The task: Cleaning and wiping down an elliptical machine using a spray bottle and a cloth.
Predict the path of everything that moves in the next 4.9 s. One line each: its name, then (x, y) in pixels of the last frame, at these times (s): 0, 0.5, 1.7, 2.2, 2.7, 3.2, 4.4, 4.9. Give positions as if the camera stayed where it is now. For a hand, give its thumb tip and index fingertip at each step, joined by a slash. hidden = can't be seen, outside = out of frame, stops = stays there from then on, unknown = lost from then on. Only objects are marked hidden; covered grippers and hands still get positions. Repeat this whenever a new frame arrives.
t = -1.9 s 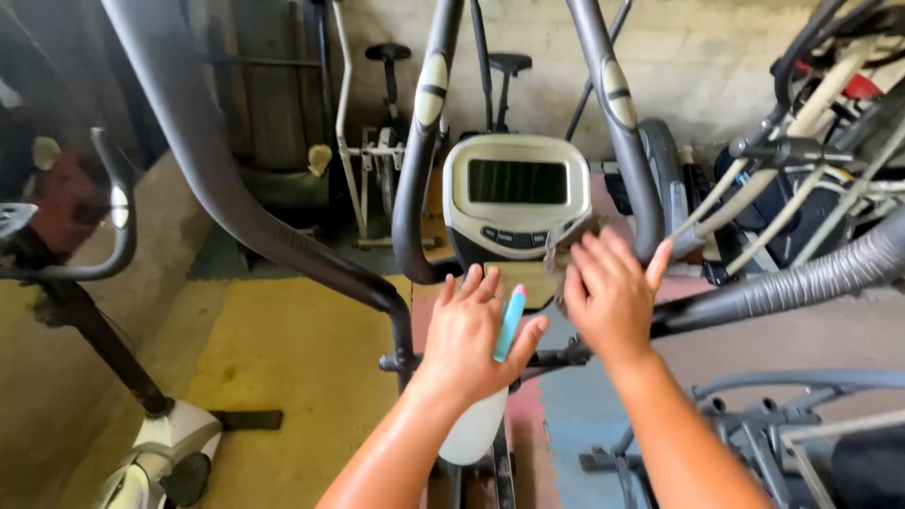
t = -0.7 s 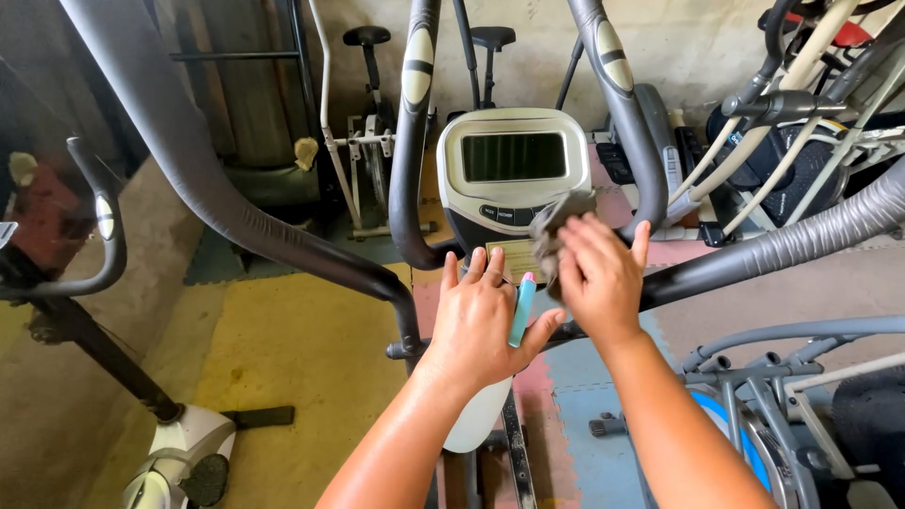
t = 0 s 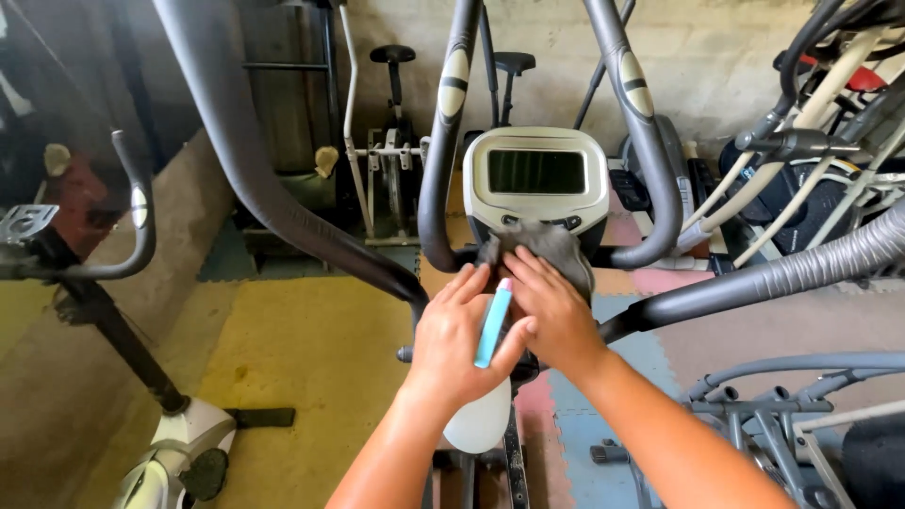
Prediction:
white spray bottle with blue and pink nozzle: (479, 389) (458, 377) (475, 347) (505, 339) (511, 336) (513, 328) (513, 327) (511, 315)
gray cleaning cloth: (542, 250) (527, 244) (484, 205) (568, 201) (565, 207) (563, 195) (585, 146) (569, 165)
left hand: (530, 326)/(500, 307) (512, 310)/(494, 290) (528, 283)/(506, 272) (561, 278)/(528, 262) (570, 275)/(533, 266) (567, 263)/(532, 259) (571, 262)/(534, 254) (558, 243)/(522, 253)
right hand: (513, 300)/(507, 270) (506, 300)/(493, 271) (489, 240)/(486, 211) (554, 236)/(551, 205) (555, 236)/(552, 210) (547, 241)/(543, 202) (571, 187)/(587, 149) (555, 210)/(531, 186)

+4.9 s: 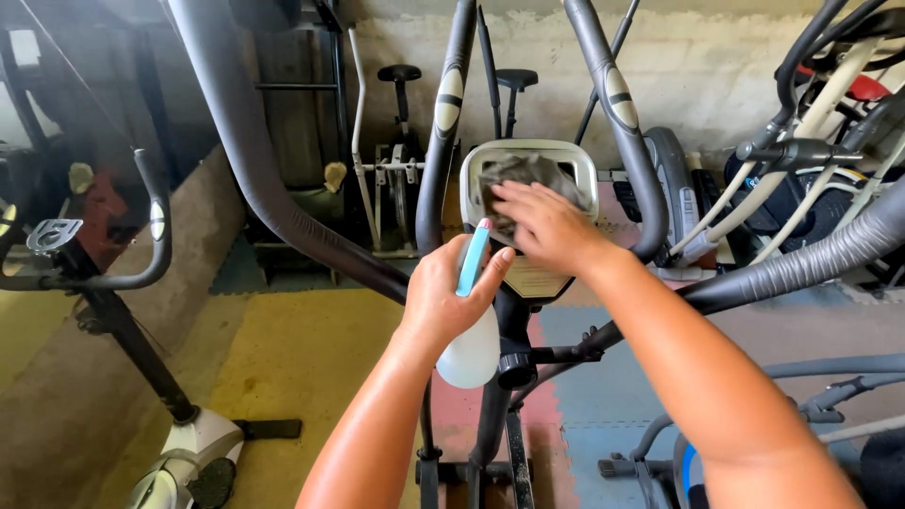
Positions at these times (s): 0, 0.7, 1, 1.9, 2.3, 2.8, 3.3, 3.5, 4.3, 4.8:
white spray bottle with blue and pink nozzle: (470, 322) (462, 290) (464, 293) (459, 265) (456, 269) (457, 271) (460, 276) (460, 277) (444, 323) (450, 312)
gray cleaning cloth: (532, 181) (557, 181) (541, 172) (542, 177) (570, 189) (541, 165) (527, 153) (556, 160) (566, 164) (534, 225)
left hand: (511, 254)/(482, 264) (513, 183)/(480, 223) (516, 180)/(488, 228) (515, 155)/(479, 199) (518, 162)/(482, 204) (523, 164)/(483, 203) (514, 162)/(485, 173) (518, 162)/(483, 185) (484, 198)/(471, 247) (502, 194)/(485, 232)
right hand: (520, 224)/(498, 201) (541, 213)/(527, 203) (523, 211)/(506, 201) (494, 203)/(492, 194) (581, 214)/(571, 204) (486, 211)/(479, 173) (473, 190)/(469, 160) (472, 184)/(470, 163) (480, 181)/(489, 174) (508, 297)/(490, 269)

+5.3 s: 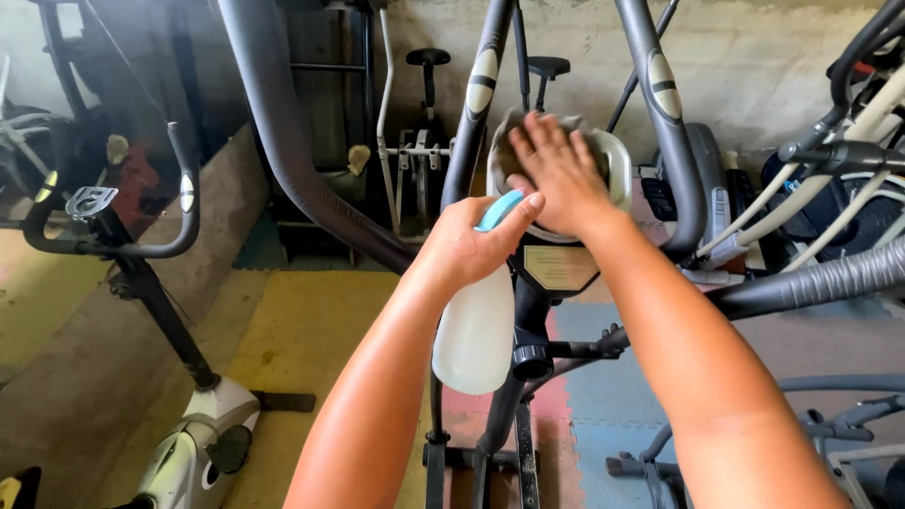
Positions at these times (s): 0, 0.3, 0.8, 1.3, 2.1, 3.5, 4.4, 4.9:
white spray bottle with blue and pink nozzle: (477, 308) (475, 309) (481, 304) (478, 308) (480, 305) (490, 309) (451, 300) (450, 301)
gray cleaning cloth: (534, 146) (585, 170) (548, 164) (570, 188) (579, 163) (612, 197) (564, 242) (593, 238)
left hand: (539, 204)/(509, 243) (539, 208)/(514, 232) (545, 204)/(523, 231) (547, 212)/(528, 210) (551, 208)/(531, 204) (562, 216)/(538, 237) (510, 189)/(488, 228) (506, 194)/(482, 236)
right hand: (516, 181)/(514, 129) (571, 204)/(599, 163) (518, 212)/(518, 159) (564, 213)/(581, 181) (559, 193)/(587, 149) (603, 143)/(606, 142) (541, 202)/(540, 199) (563, 206)/(566, 197)

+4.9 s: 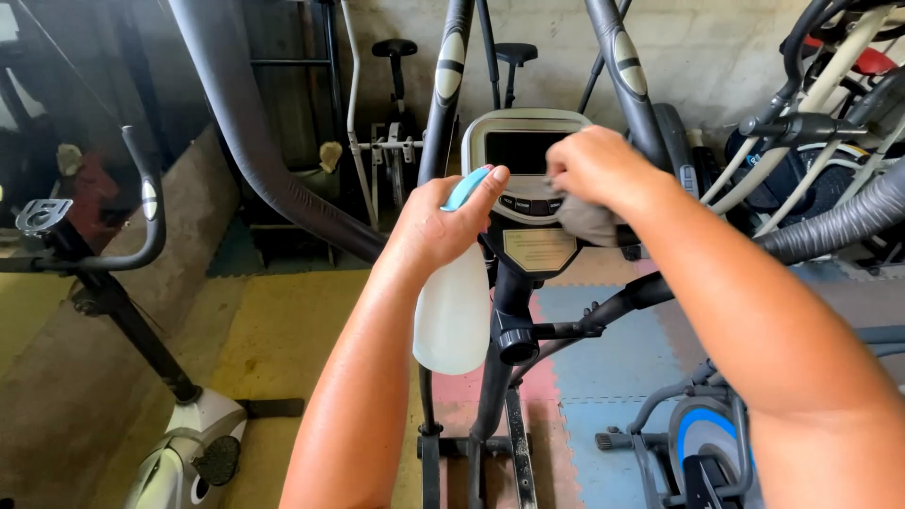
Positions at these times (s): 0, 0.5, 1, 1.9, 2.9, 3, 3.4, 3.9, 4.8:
white spray bottle with blue and pink nozzle: (454, 286) (470, 286) (453, 290) (421, 309) (518, 321) (514, 320) (507, 318) stops
gray cleaning cloth: (585, 215) (556, 218) (556, 162) (502, 190) (650, 217) (644, 221) (609, 225) (608, 230) (648, 221)
left hand: (505, 173)/(481, 219) (525, 178)/(499, 221) (492, 176)/(475, 223) (455, 199)/(449, 236) (594, 237)/(561, 263) (591, 236)/(561, 264) (581, 233)/(555, 267) (574, 244)/(562, 257) (581, 243)/(562, 264)
right hand: (554, 184)/(556, 176) (522, 179)/(527, 171) (552, 183)/(550, 159) (468, 247)/(457, 220) (589, 248)/(590, 229) (585, 247)/(589, 229) (605, 249)/(604, 219) (591, 267)/(586, 247) (586, 237)/(597, 235)

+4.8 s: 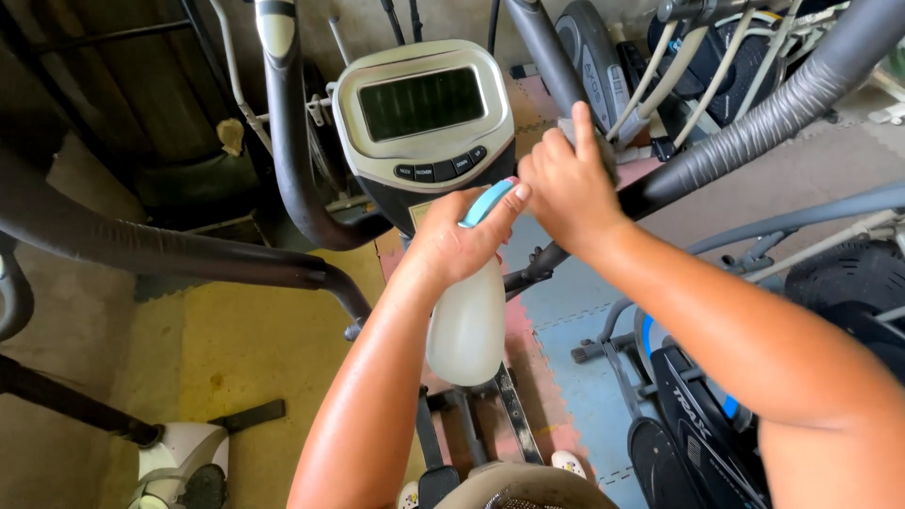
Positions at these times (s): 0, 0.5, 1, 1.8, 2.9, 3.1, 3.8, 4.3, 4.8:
white spray bottle with blue and pink nozzle: (468, 300) (469, 302) (469, 297) (466, 295) (482, 265) (484, 258) (492, 266) (490, 271) (506, 254)
gray cleaning cloth: (591, 146) (573, 134) (577, 135) (564, 73) (485, 53) (495, 60) (498, 44) (556, 111) (612, 146)
left hand: (527, 191)/(512, 217) (527, 193)/(510, 217) (528, 194)/(511, 218) (524, 192)/(502, 220) (509, 148)/(508, 193) (509, 138)/(508, 188) (519, 153)/(521, 182) (521, 150)/(524, 185) (553, 137)/(535, 163)
right hand: (531, 178)/(541, 173) (548, 177)/(538, 165) (551, 174)/(535, 166) (569, 110)/(605, 49) (490, 63)/(511, 49) (484, 25)/(490, 59) (501, 65)/(524, 20) (566, 88)/(546, 98) (632, 123)/(591, 104)

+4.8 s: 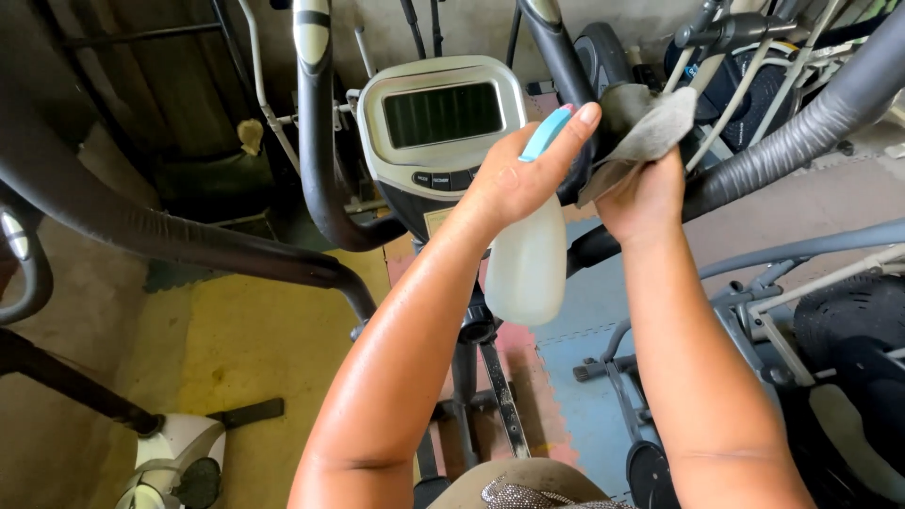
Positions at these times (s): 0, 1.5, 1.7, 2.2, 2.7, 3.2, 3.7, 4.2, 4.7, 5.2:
white spray bottle with blue and pink nozzle: (530, 230) (504, 299) (462, 324) (385, 352) (371, 337) (382, 351) (373, 314) (379, 300) (379, 332) (402, 341)
gray cleaning cloth: (639, 137) (654, 149) (661, 183) (384, 175) (371, 178) (371, 69) (406, 185) (394, 156) (396, 123) (427, 247)
left hand: (589, 114)/(564, 147) (500, 186)/(502, 208) (443, 217)/(450, 216) (347, 246)/(369, 249) (349, 227)/(372, 242) (362, 232)/(383, 255) (384, 162)/(391, 205) (357, 154)/(377, 212) (361, 197)/(383, 241) (374, 221)/(405, 248)
right hand: (661, 115)/(622, 95) (660, 166)/(665, 123) (671, 201)/(703, 159) (378, 89)/(374, 13) (364, 211)/(412, 131) (370, 7)/(372, 29) (379, 214)/(409, 150) (367, 188)/(394, 130) (372, 113)/(402, 74) (431, 245)/(438, 185)

